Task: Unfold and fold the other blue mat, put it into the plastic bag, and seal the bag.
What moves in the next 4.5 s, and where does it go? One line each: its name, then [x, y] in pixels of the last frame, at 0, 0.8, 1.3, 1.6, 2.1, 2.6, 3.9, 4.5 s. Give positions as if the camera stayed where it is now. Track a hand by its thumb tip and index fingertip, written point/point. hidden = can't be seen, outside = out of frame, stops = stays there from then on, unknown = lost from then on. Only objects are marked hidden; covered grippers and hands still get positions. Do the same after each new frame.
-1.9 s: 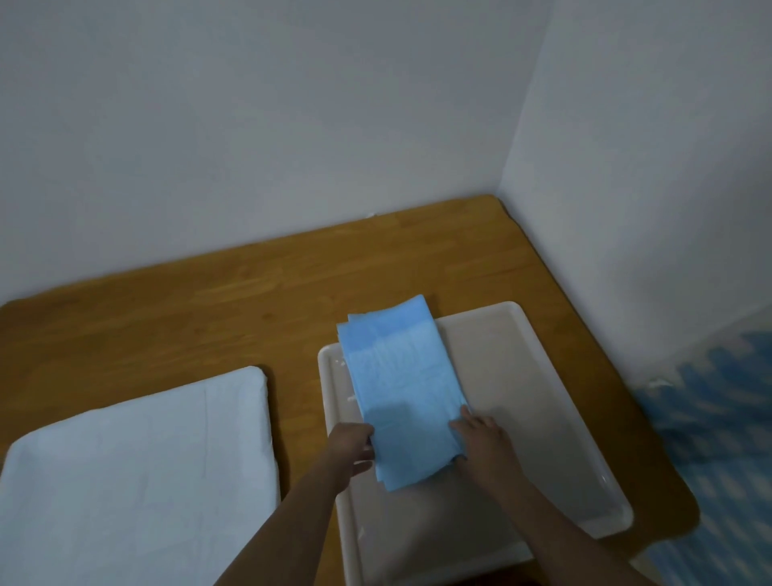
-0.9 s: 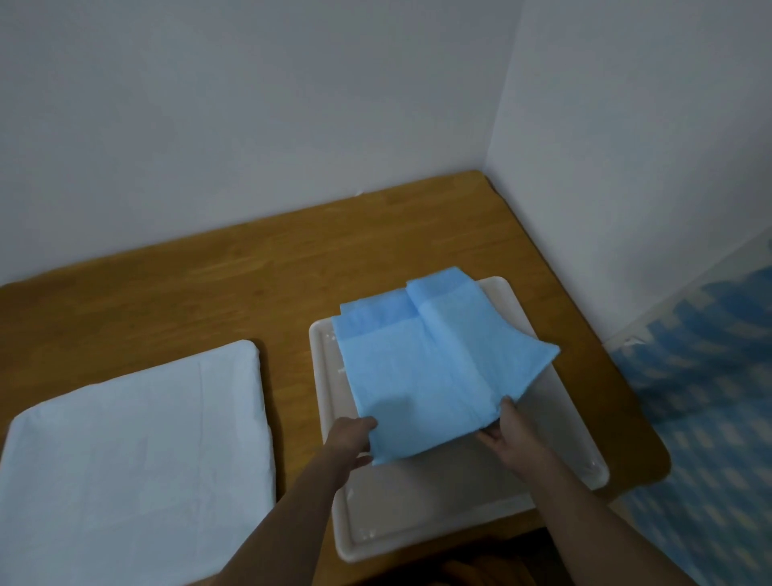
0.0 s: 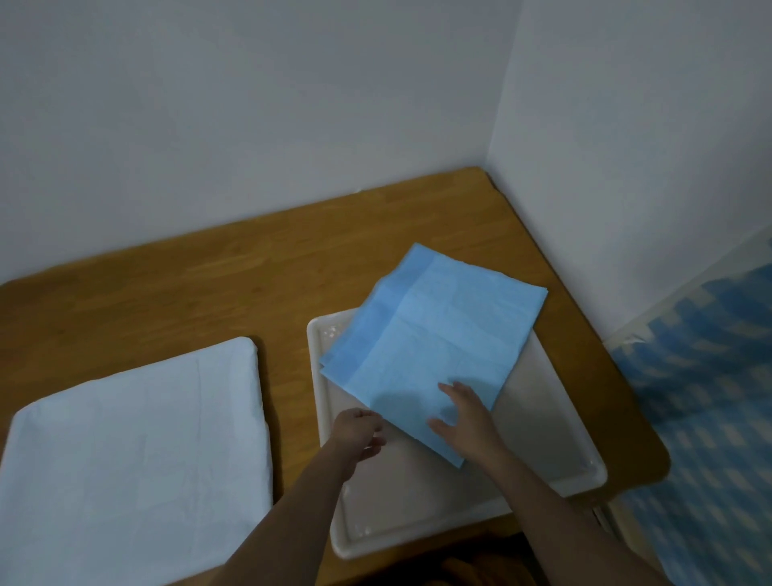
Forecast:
blue mat with white absorbent side: [434, 344] [414, 356] [415, 365] [449, 357] [446, 359] [457, 325] [425, 368] [433, 381]
left hand: [378, 422]/[381, 422] [331, 416]/[319, 407] [330, 388]/[326, 383] [337, 372]/[324, 365] [398, 402]/[393, 403] [396, 339]/[378, 312] [387, 426]/[386, 429] [371, 454]/[367, 428]
right hand: [427, 417]/[440, 384] [441, 452]/[427, 410] [468, 412]/[467, 415] [513, 430]/[522, 419] [518, 446]/[548, 435] [529, 427]/[530, 410] [483, 455]/[493, 433] [521, 496]/[527, 488]

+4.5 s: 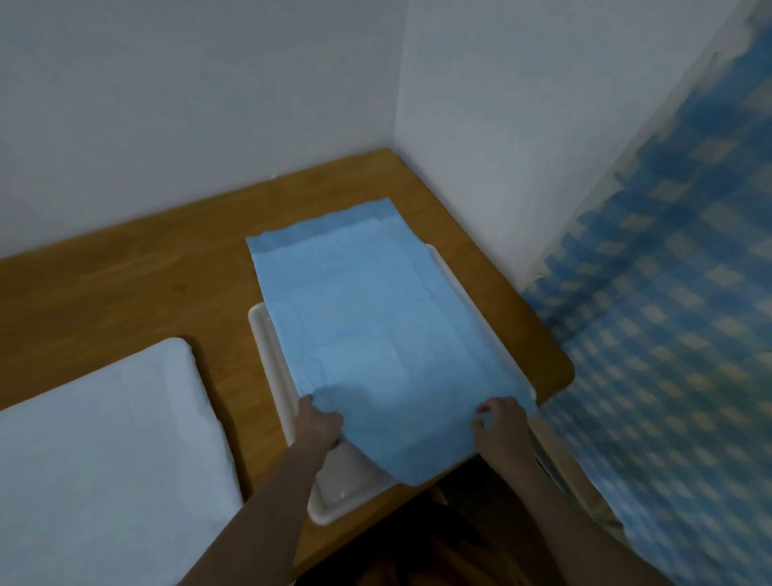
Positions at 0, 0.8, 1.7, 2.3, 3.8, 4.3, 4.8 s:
blue mat with white absorbent side: [384, 338] [397, 333] [423, 333] [414, 332] [440, 340] [415, 365] [410, 393]
left hand: [337, 418]/[328, 397] [349, 458]/[331, 462] [379, 436]/[354, 433] [454, 367]/[453, 375] [369, 431]/[355, 440] [324, 486]/[292, 509] [305, 527]/[279, 554]
right hand: [474, 416]/[477, 410] [510, 384]/[516, 364] [548, 377]/[554, 364] [484, 372]/[496, 358] [541, 365]/[548, 348] [542, 388]/[562, 371] [542, 404]/[571, 379]

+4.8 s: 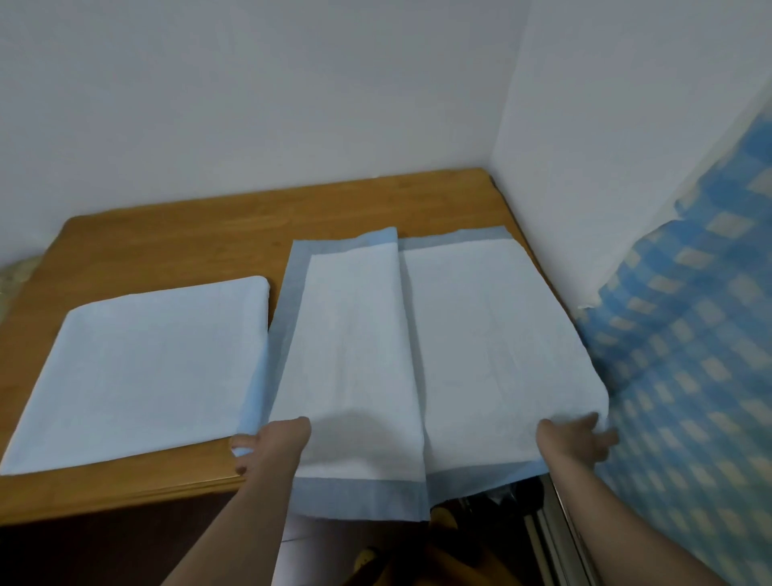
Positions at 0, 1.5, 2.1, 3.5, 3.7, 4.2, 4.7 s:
blue mat with white absorbent side: [416, 369] [421, 335] [417, 327] [424, 328] [422, 331] [413, 338] [414, 337]
left hand: [295, 436]/[272, 449] [368, 324]/[337, 317] [369, 327]/[340, 311] [411, 382]/[373, 331] [405, 388]/[370, 333] [395, 393]/[352, 341] [418, 383]/[395, 328]
right hand: [549, 431]/[593, 420] [480, 324]/[487, 305] [474, 321]/[488, 299] [464, 355]/[479, 329] [464, 364]/[477, 336] [464, 374]/[476, 345] [479, 376]/[481, 344]

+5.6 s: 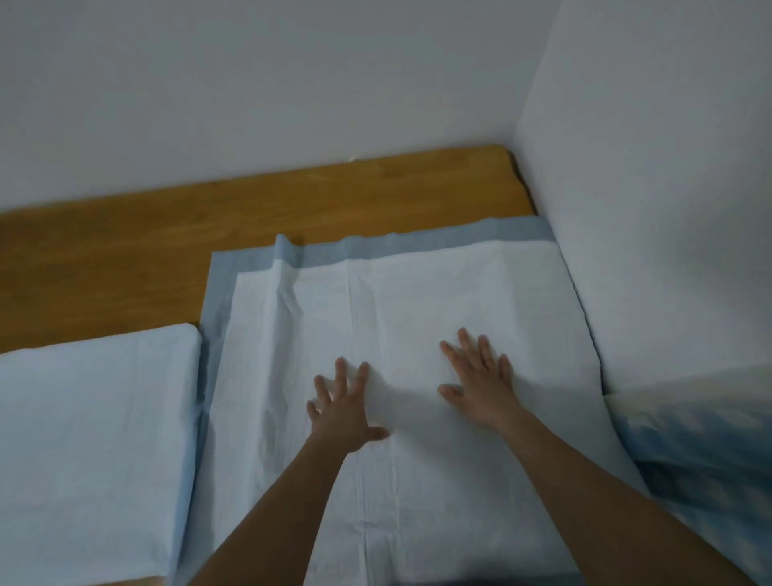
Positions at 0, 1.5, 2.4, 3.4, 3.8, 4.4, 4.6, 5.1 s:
blue mat with white absorbent side: [396, 405] [385, 352] [382, 356] [379, 366] stops
left hand: [388, 432]/[362, 362] [367, 276]/[361, 247] [299, 282]/[306, 265] [281, 276]/[278, 274] [276, 272]/[273, 271] [274, 280]/[264, 283] [278, 282]/[263, 287] [303, 282]/[304, 270]
right hand: [443, 384]/[444, 342] [419, 267]/[414, 244] [402, 265]/[391, 256] [402, 257]/[397, 253] [402, 256]/[397, 251] [405, 260]/[396, 254] stops

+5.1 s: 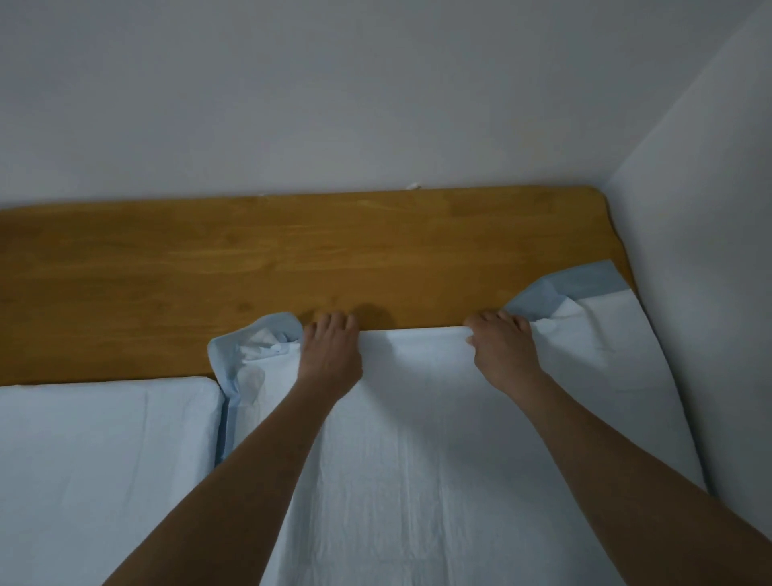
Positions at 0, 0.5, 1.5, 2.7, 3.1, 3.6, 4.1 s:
blue mat with white absorbent side: [440, 471] [451, 458] [458, 457] [465, 449] [464, 446] [464, 442] [458, 444]
left hand: [351, 343]/[352, 325] [424, 330]/[423, 321] [425, 324]/[426, 313] [508, 313]/[504, 308] [504, 313]/[501, 312] [506, 312]/[503, 309] [436, 329]/[439, 298]
right hand: [472, 330]/[465, 323] [499, 328]/[491, 320] [581, 321]/[590, 324] [684, 300]/[676, 322] [685, 287]/[682, 308] [654, 310]/[675, 320] [550, 323]/[542, 294]

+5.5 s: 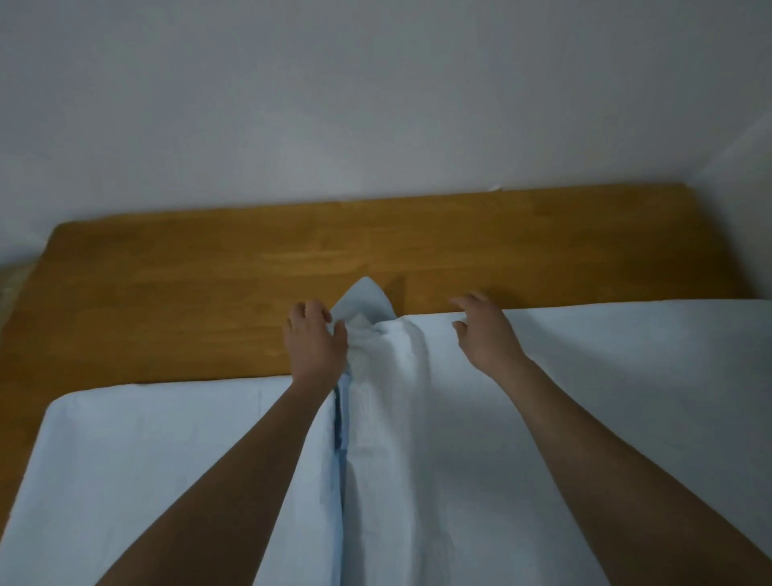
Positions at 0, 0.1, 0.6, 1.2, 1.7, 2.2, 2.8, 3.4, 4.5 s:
blue mat with white absorbent side: [531, 453] [519, 450] [504, 443] [504, 445] [505, 443] [507, 441] [535, 444] [558, 484] [616, 556]
left hand: [336, 320]/[328, 318] [328, 322]/[334, 318] [303, 331]/[308, 340] [292, 333]/[291, 337] [298, 327]/[304, 335] [321, 318]/[304, 339] [421, 355]/[413, 319] [452, 458]/[472, 409] outside
right hand: [455, 318]/[450, 296] [445, 319]/[439, 299] [451, 321]/[446, 307] [452, 317]/[447, 303] [450, 318]/[446, 305] [443, 335]/[437, 323] [435, 366]/[421, 331] [528, 483]/[535, 436] outside

